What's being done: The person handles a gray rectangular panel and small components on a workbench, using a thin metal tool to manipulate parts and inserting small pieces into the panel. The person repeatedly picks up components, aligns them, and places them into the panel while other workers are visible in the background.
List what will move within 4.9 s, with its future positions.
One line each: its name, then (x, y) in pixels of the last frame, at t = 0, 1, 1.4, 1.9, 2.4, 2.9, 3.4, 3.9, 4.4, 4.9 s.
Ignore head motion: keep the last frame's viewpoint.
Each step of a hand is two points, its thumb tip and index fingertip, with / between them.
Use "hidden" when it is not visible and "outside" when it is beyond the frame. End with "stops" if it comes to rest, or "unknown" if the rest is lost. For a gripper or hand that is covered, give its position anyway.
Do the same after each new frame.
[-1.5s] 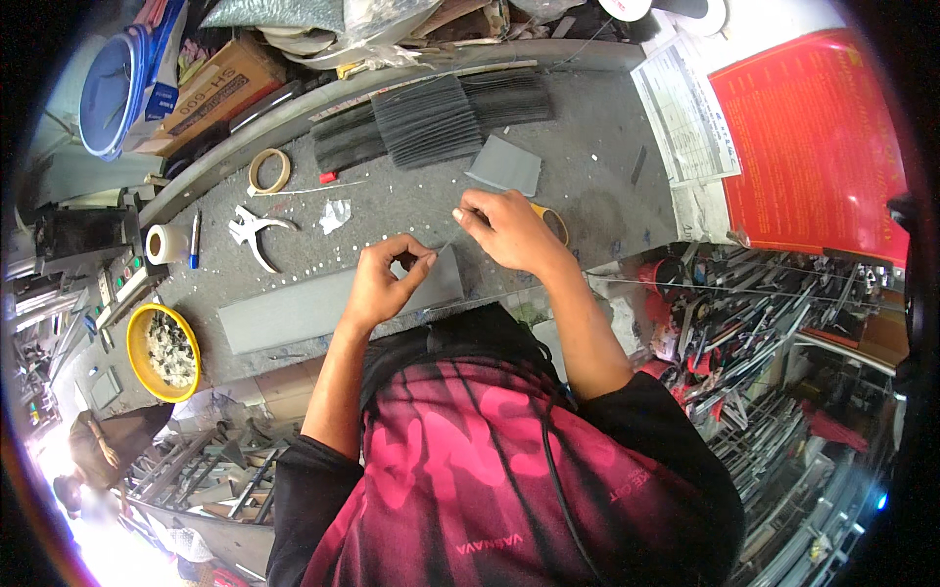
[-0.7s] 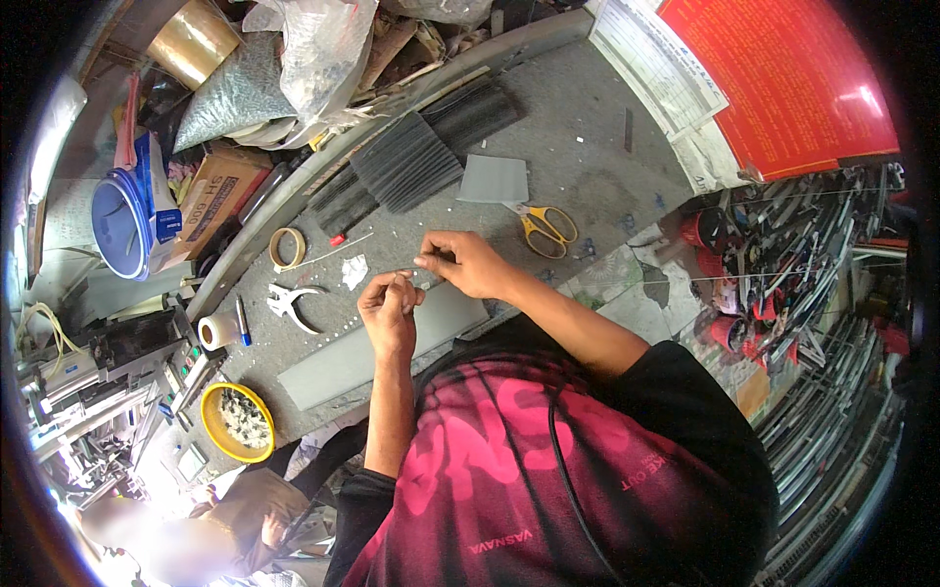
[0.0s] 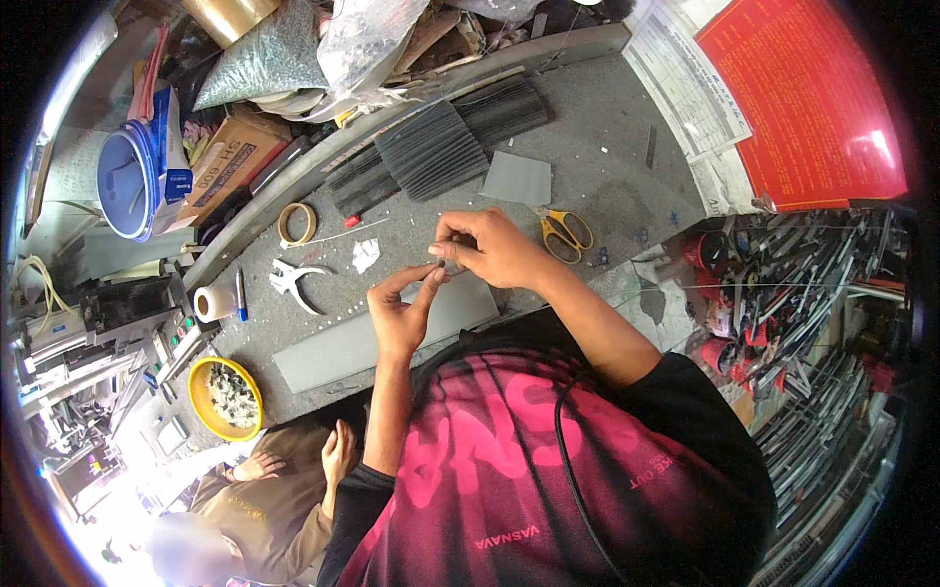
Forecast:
thin gray string: (442, 261) (453, 262) (451, 278) (451, 302) (452, 305) (461, 295) (440, 295) (450, 301) (454, 295) (455, 289)
left hand: (439, 274)/(438, 268) (450, 271)/(451, 265) (448, 285)/(448, 278) (449, 307)/(448, 307) (445, 301)/(450, 303) (455, 301)/(452, 298) (435, 298)/(438, 296) (447, 305)/(448, 305) stops
right hand: (433, 249)/(448, 246) (450, 258)/(462, 254) (459, 281)/(452, 270) (459, 313)/(464, 297) (454, 300)/(456, 289) (468, 296)/(473, 288) (451, 300)/(448, 288) (455, 309)/(458, 295) (457, 292)/(463, 291) (455, 278)/(460, 272)

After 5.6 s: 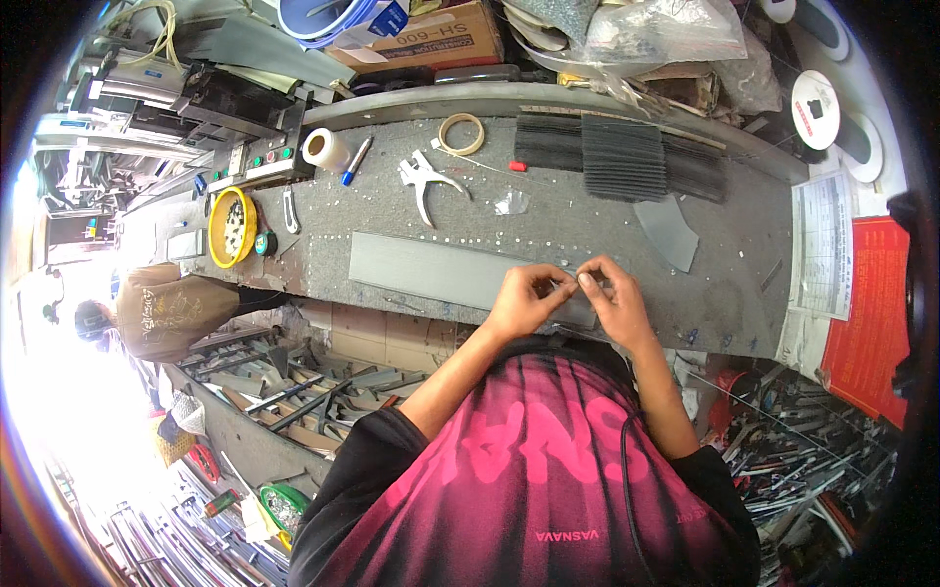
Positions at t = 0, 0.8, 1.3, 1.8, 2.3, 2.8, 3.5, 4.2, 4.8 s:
thin gray string: (576, 277) (563, 300) (564, 302) (568, 294) (582, 298) (603, 400) (558, 330) (564, 317) (562, 310)
left hand: (571, 287)/(569, 283) (559, 297)/(555, 299) (556, 298)/(559, 304) (559, 291)/(558, 295) (503, 245)/(491, 228) (583, 339)/(578, 350) (555, 380)/(555, 370) (542, 319)/(556, 310) (541, 318)/(555, 311)
right hand: (578, 280)/(578, 280) (569, 308)/(578, 298) (567, 309)/(571, 305) (575, 305)/(582, 296) (584, 302)/(593, 294) (617, 462)/(616, 464) (559, 330)/(563, 328) (567, 318)/(577, 318) (563, 311)/(577, 309)

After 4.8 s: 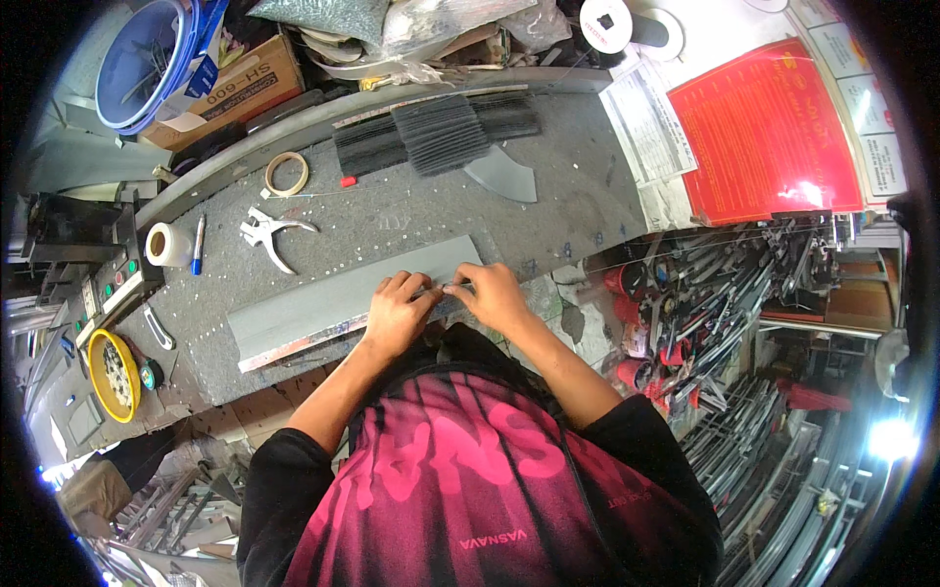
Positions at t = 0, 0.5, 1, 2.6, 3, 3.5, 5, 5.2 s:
long gray pleated panel: (352, 299) (352, 299) (357, 295) (352, 293) (355, 297) (353, 293) (380, 273) (380, 273)
left hand: (431, 305)/(440, 291) (430, 305)/(436, 296) (435, 301)/(433, 282) (425, 299)/(423, 292) (426, 301)/(425, 290) (425, 290)/(423, 281) (431, 282)/(423, 279) (431, 283)/(424, 280)

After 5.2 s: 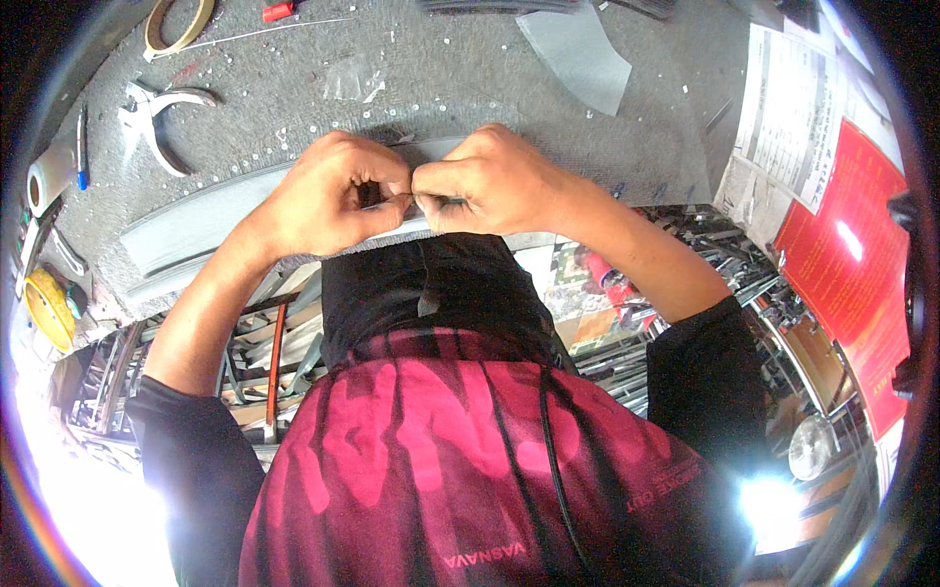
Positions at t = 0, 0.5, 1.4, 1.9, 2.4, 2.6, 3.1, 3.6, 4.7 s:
long gray pleated panel: (304, 201) (302, 195) (309, 206) (314, 203) (296, 216) (294, 214) (300, 213) (287, 210) (279, 217)
thin gray string: (414, 194) (417, 190) (432, 211) (423, 203) (416, 215) (431, 222) (426, 241) (464, 203) (411, 146)
left hand: (395, 213)/(386, 202) (388, 212)/(388, 198) (396, 216)/(387, 206) (392, 215)/(387, 197) (386, 231)/(389, 211) (395, 236)/(398, 206) (401, 223)/(390, 153) (407, 218)/(385, 129) (385, 164)/(388, 153)
right hand: (428, 214)/(436, 200) (429, 207)/(435, 193) (429, 214)/(435, 199) (423, 212)/(427, 189) (423, 222)/(429, 200) (437, 231)/(447, 214) (429, 243)/(434, 242) (461, 198)/(468, 170) (422, 152)/(422, 138)

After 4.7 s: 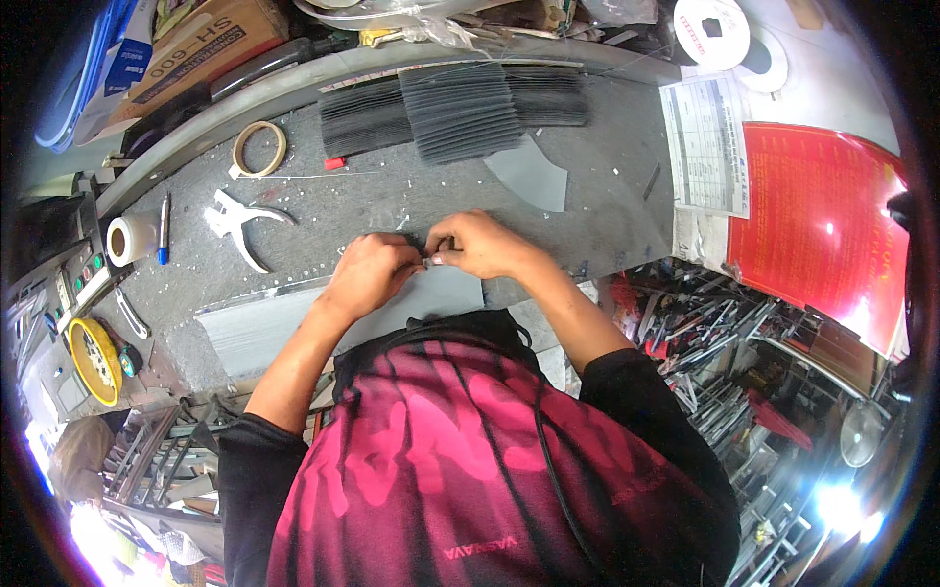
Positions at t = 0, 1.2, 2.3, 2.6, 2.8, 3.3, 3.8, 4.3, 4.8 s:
long gray pleated panel: (338, 311) (341, 307) (337, 299) (336, 297) (335, 296) (337, 302) (348, 301) (332, 299) (332, 289)
thin gray string: (429, 260) (430, 245) (428, 247) (430, 247) (432, 245) (432, 234) (502, 230) (403, 306) (273, 350)
left hand: (413, 273)/(414, 265) (417, 253)/(419, 245) (412, 253)/(415, 250) (409, 247)/(412, 247) (408, 247)/(413, 245) (407, 247)/(408, 236) (290, 371)/(249, 292) (248, 351)/(228, 294) (230, 338)/(229, 285)
right hand: (437, 263)/(436, 253) (439, 250)/(440, 239) (441, 250)/(437, 243) (444, 248)/(441, 241) (443, 246)/(440, 239) (435, 241)/(440, 224) (506, 229)/(512, 224) (405, 300)/(405, 290) (290, 366)/(290, 364)

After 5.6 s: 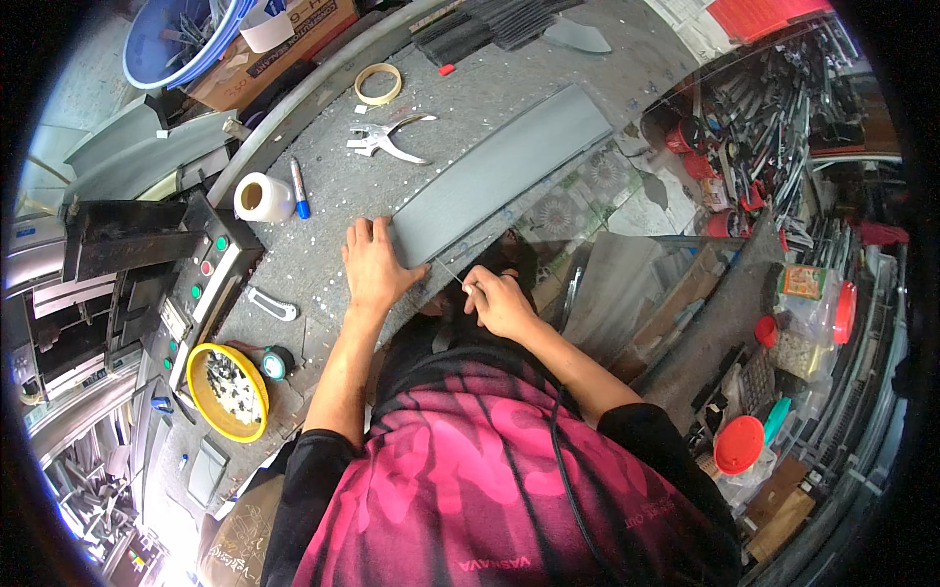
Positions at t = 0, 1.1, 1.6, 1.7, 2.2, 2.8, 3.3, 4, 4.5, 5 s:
long gray pleated panel: (499, 172) (502, 173) (486, 178) (477, 180) (478, 181) (492, 172) stops
thin gray string: (455, 276) (440, 271) (571, 160) (634, 122) (680, 71) (578, 170) (613, 127) (596, 151) (579, 174) (625, 156)
left hand: (417, 270)/(386, 220) (418, 277)/(387, 232) (396, 279)/(364, 233) (388, 277)/(357, 229) (396, 253)/(354, 222) (652, 170)/(643, 151) (444, 185)/(421, 178) (343, 562)/(351, 569) (554, 238)/(536, 232) (561, 189)/(560, 220)
right hand: (469, 287)/(469, 288) (441, 269)/(442, 275) (586, 157)/(581, 164) (651, 117)/(650, 120) (695, 60)/(697, 67) (587, 149)/(582, 165) (623, 126)/(617, 140) (722, 166)/(716, 166) (607, 166)/(611, 188) (675, 90)/(649, 108)

